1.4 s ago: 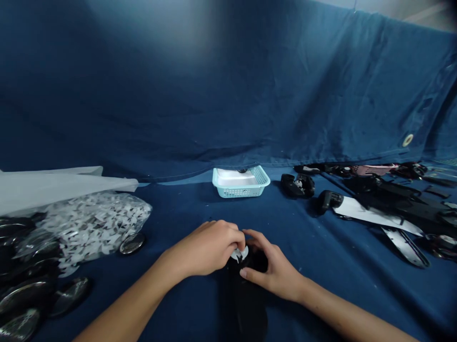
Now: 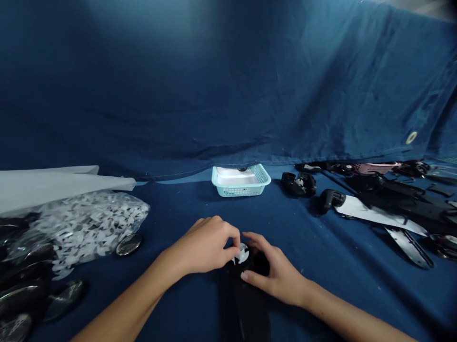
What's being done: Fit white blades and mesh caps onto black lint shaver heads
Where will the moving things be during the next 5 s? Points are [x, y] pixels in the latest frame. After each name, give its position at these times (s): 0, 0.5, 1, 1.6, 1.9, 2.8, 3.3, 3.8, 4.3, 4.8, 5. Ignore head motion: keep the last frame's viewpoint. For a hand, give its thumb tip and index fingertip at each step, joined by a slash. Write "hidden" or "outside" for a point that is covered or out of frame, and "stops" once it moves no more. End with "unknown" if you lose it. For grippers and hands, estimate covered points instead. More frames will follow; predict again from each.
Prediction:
left hand: [237, 248]/[238, 254] [242, 240]/[236, 250] [242, 238]/[235, 244] [230, 243]/[247, 249] [224, 245]/[241, 255] [238, 254]/[247, 261] [243, 246]/[240, 255] [240, 240]/[239, 246] [234, 247]/[243, 256] [233, 250]/[237, 259] [232, 252]/[239, 263]

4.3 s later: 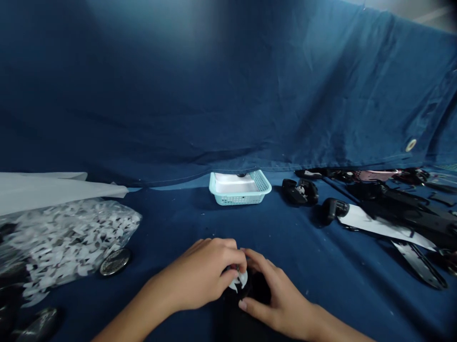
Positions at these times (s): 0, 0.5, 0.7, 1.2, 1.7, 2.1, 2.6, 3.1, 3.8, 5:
white shaver blade: [238, 279] [237, 281] [236, 283] [236, 280] [237, 282] [237, 283] [237, 280] [240, 269] [239, 274] [240, 275]
left hand: [234, 270]/[244, 281] [233, 273]/[237, 285] [232, 276]/[240, 290] [233, 275]/[244, 287] [233, 275]/[243, 287] [234, 270]/[242, 286] [235, 269]/[239, 284] [236, 259]/[245, 273] [239, 262]/[242, 277] [240, 265]/[242, 279]
right hand: [245, 308]/[243, 252] [244, 311]/[243, 252] [244, 313]/[241, 254] [243, 310]/[237, 265] [243, 310]/[236, 267] [243, 309]/[237, 268] [244, 306]/[238, 265] [244, 306]/[238, 263] [245, 305]/[239, 261] [245, 307]/[243, 252]

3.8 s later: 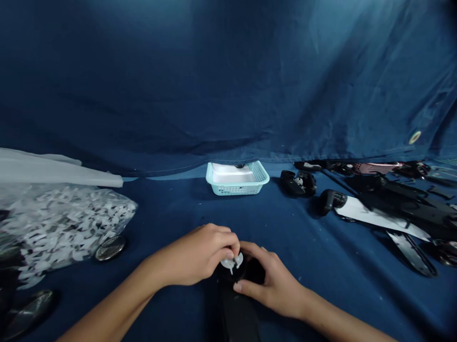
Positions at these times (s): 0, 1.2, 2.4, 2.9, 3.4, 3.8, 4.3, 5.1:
black lint shaver body: [239, 302] [238, 301] [239, 308] [243, 279] [240, 259] [240, 259] stops
white shaver blade: [231, 260] [233, 262] [233, 262] [252, 246] [254, 228] [250, 227] [259, 233] [254, 230]
left hand: [232, 249]/[234, 264] [232, 253]/[235, 266] [230, 240]/[237, 252] [252, 257]/[248, 220] [228, 226]/[259, 254] [227, 228]/[258, 253] [234, 230]/[257, 248] [233, 229]/[254, 242]
right hand: [237, 290]/[233, 249] [237, 292]/[237, 240] [238, 288]/[235, 241] [254, 262]/[259, 227] [260, 247]/[259, 222] [267, 251]/[255, 236] [280, 241]/[264, 234] [284, 245]/[263, 235]

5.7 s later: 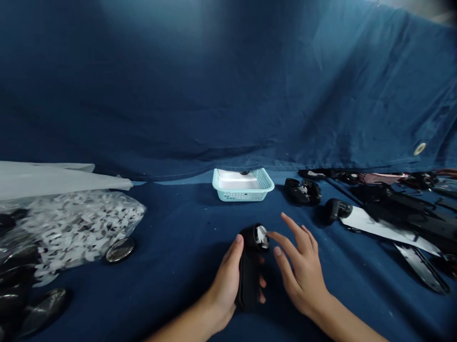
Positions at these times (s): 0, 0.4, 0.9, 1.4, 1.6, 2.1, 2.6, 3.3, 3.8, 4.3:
right hand: [280, 250]/[268, 236] [275, 260]/[266, 239] [279, 260]/[268, 243] [280, 253]/[271, 241] [281, 257]/[270, 248] [279, 261]/[266, 242] [280, 263]/[268, 246] [280, 259]/[267, 237] [283, 257]/[269, 243] [273, 255]/[264, 231]

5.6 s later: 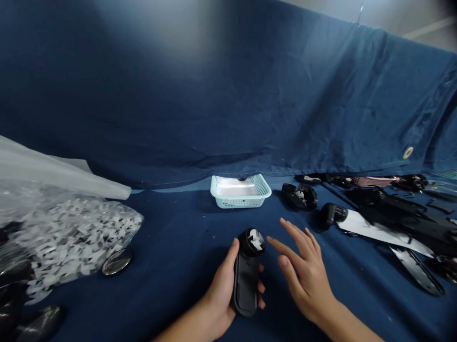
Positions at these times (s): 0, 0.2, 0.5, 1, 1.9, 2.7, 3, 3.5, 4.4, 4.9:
left hand: [237, 241]/[265, 270] [238, 242]/[265, 270] [237, 241]/[263, 267] [239, 243]/[265, 267] [236, 242]/[263, 268] [239, 242]/[266, 271] [243, 243]/[263, 260] [239, 242]/[266, 271] stops
right hand: [280, 257]/[267, 239] [277, 260]/[264, 244] [276, 265]/[265, 247] [272, 271]/[261, 251] [276, 266]/[261, 247] [280, 259]/[263, 247] [278, 258]/[264, 239] [281, 256]/[266, 246] [409, 201]/[375, 211] [304, 227]/[303, 218]

